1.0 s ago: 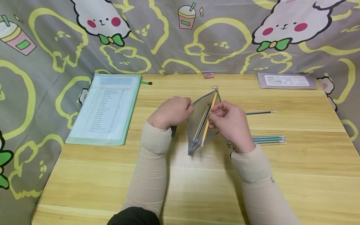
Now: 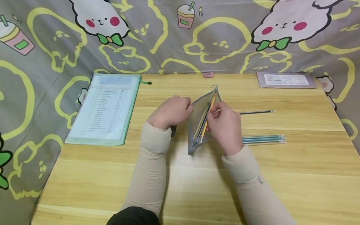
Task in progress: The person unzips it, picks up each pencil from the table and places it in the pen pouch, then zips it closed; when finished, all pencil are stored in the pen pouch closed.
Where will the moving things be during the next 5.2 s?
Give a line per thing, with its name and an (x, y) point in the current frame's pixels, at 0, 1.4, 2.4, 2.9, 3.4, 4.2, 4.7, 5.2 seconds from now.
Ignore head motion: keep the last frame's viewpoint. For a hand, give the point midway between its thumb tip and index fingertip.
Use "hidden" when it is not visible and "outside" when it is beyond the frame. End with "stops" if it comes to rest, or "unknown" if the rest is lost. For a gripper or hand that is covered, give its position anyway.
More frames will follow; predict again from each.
dark blue pencil: (252, 112) (244, 120) (233, 101) (214, 108) (210, 112) (208, 116) stops
right hand: (212, 114) (251, 121) (232, 98) (214, 107) (210, 110) (208, 113) stops

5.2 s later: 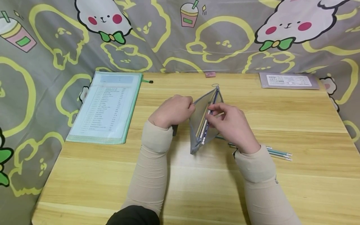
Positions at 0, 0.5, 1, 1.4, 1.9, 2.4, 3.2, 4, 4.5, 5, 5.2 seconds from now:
dark blue pencil: (210, 116) (209, 120) (205, 119) stops
teal pencil: (225, 139) (225, 139) (225, 139) (225, 139) (225, 139) (245, 132) (236, 104) (220, 104) (214, 110) (212, 113) (211, 113)
right hand: (208, 113) (208, 115) (203, 121) (233, 113) (243, 137) (248, 135) (241, 100) (217, 102) (214, 107) (212, 109) (212, 110)

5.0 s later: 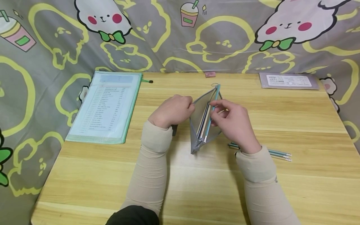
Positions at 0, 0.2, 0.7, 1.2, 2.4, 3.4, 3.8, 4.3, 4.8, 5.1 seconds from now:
teal pencil: (212, 114) (211, 114) (209, 115) (210, 115) (208, 118) (204, 121) stops
teal pencil: (274, 152) (274, 152) (274, 152) (274, 152) (274, 152) (274, 152) (241, 134) (251, 127) (251, 117) (248, 108)
teal pencil: (275, 154) (275, 154) (275, 154) (275, 154) (275, 154) (275, 154) (239, 135) (249, 128) (247, 132) (247, 132)
right hand: (212, 109) (212, 110) (208, 112) (209, 110) (209, 115) (243, 141) (246, 139) (263, 135) (258, 123) (251, 104)

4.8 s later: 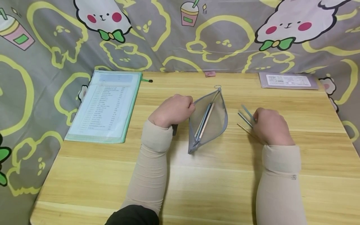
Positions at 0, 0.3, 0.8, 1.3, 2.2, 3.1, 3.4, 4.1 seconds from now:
teal pencil: (251, 117) (248, 108) (233, 104) (221, 105) (211, 115) (210, 116) (211, 116) (205, 122)
right hand: (257, 122) (251, 103) (233, 97) (219, 104) (210, 114) (208, 116) (208, 116) (213, 122)

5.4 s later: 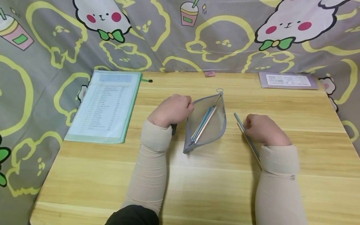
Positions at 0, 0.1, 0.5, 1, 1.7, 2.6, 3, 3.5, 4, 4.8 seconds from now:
teal pencil: (247, 137) (247, 137) (246, 124) (235, 107) (212, 119) (208, 121) (208, 120) (209, 117) (208, 119) (205, 120)
right hand: (250, 131) (250, 132) (247, 122) (234, 103) (212, 113) (208, 117) (209, 117) (207, 114) (207, 113) (219, 110)

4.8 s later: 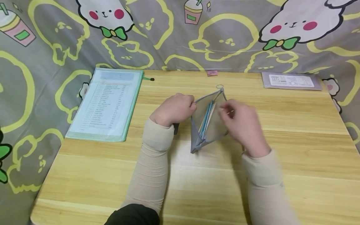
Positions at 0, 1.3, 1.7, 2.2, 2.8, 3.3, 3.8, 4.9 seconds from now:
pale yellow pencil: hidden (237, 111) (220, 118) (218, 119) (215, 117) (215, 116) (209, 117) (212, 116)
right hand: (222, 110) (237, 104) (220, 111) (217, 112) (216, 112) (217, 112) (209, 114) (234, 101)

